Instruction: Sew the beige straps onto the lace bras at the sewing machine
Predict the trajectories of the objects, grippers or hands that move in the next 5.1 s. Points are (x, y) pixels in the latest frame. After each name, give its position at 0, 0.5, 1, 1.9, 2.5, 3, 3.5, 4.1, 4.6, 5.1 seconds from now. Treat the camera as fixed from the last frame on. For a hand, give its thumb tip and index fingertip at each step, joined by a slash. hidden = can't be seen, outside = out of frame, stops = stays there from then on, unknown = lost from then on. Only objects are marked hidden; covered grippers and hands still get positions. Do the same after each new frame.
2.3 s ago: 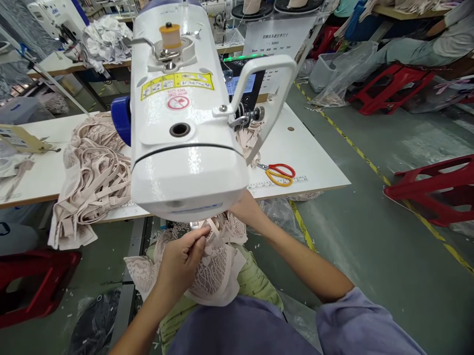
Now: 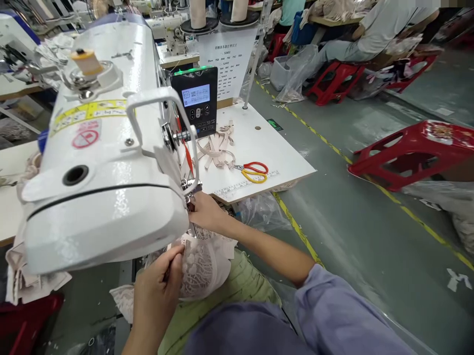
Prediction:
beige lace bra with strap: (203, 264) (206, 259) (207, 256) (208, 254) (211, 252) (199, 261) (198, 260) (202, 268) (197, 293) (207, 284)
left hand: (179, 257)/(183, 247) (185, 261)/(190, 250) (182, 264)/(173, 247) (199, 254)/(191, 234) (198, 255)/(192, 235) (171, 251)/(170, 240) (170, 255)/(165, 247) (159, 253)/(166, 248) (46, 278)/(52, 285) outside/(1, 317)
right hand: (180, 212)/(181, 209) (182, 211)/(185, 210) (186, 212)/(184, 210) (187, 208)/(183, 209) (187, 207)/(186, 209) (198, 224)/(199, 221) (192, 240)/(197, 229) (211, 245)/(209, 249) unknown

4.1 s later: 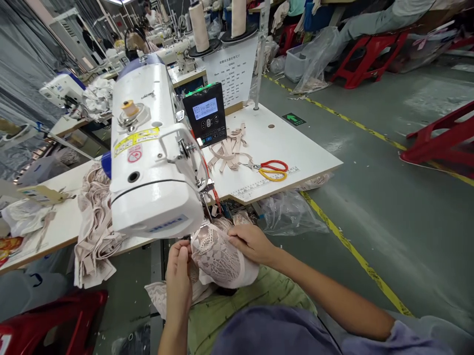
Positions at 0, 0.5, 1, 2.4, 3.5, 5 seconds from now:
beige lace bra with strap: (222, 259) (219, 282) (229, 276) (216, 274) (198, 283) (208, 268)
left hand: (184, 244)/(190, 242) (105, 259)/(109, 266) (73, 283)/(78, 288) (224, 280)/(229, 278) (202, 274)/(210, 273) (221, 275)/(222, 279)

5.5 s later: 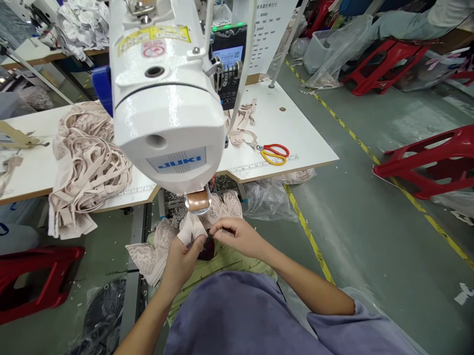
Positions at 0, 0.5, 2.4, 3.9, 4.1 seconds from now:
beige lace bra with strap: (193, 230) (196, 232) (189, 212) (190, 208) (189, 208)
left hand: (205, 236)/(206, 237) (209, 242)/(213, 235) (195, 237)/(187, 210) (194, 224)/(203, 204) (192, 221)/(201, 203)
right hand: (216, 235)/(210, 235) (221, 238)/(219, 236) (207, 202)/(206, 207) (215, 198)/(205, 199) (216, 199)/(206, 198)

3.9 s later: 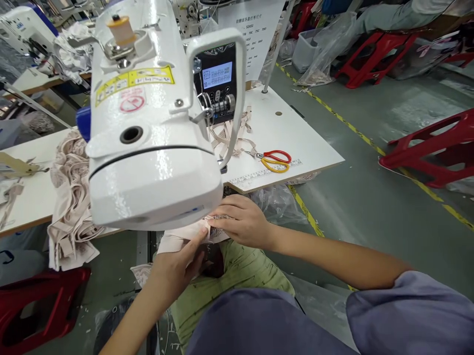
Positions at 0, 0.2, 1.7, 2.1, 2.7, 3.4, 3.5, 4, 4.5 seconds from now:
beige lace bra with strap: (194, 234) (193, 234) (205, 237) (205, 234) (200, 233) (224, 257) (240, 265) (214, 275) (210, 257)
left hand: (200, 250)/(207, 228) (198, 247)/(206, 227) (204, 242)/(197, 220) (204, 240)/(198, 217) (203, 242)/(196, 219) (251, 293)/(241, 263) (232, 293)/(230, 269) (213, 251)/(219, 270) (209, 259)/(216, 265)

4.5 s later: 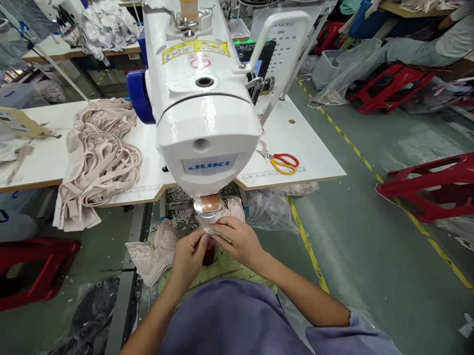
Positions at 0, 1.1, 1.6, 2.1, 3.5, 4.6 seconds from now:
beige lace bra with strap: (210, 235) (212, 240) (220, 244) (204, 246) (209, 250) (207, 243)
red and yellow handled scissors: (280, 162) (280, 162) (280, 162) (273, 174) (246, 246) (234, 252)
left hand: (209, 235)/(213, 243) (212, 238)/(212, 252) (217, 234)/(210, 251) (198, 233)/(202, 242) (201, 241)/(205, 241) (204, 235)/(204, 247)
right hand: (214, 234)/(209, 228) (217, 240)/(214, 237) (221, 233)/(217, 232) (273, 171)/(277, 174) (251, 261)/(243, 245) (235, 263)/(228, 245)

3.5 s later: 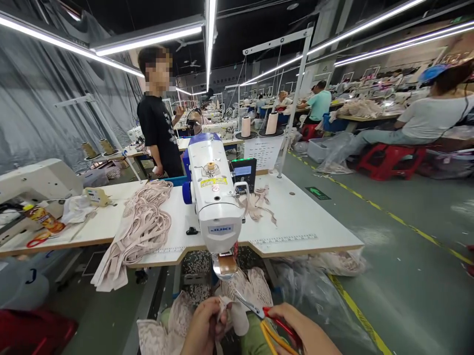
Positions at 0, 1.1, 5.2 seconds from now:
beige lace bra with strap: (231, 316) (229, 310) (221, 273)
red and yellow handled scissors: (273, 325) (260, 333) (288, 220)
left hand: (224, 301)/(228, 307) (227, 299)/(227, 315) (230, 290)/(224, 265)
right hand: (277, 341)/(267, 319) (260, 343)/(251, 318) (229, 240)/(227, 238)

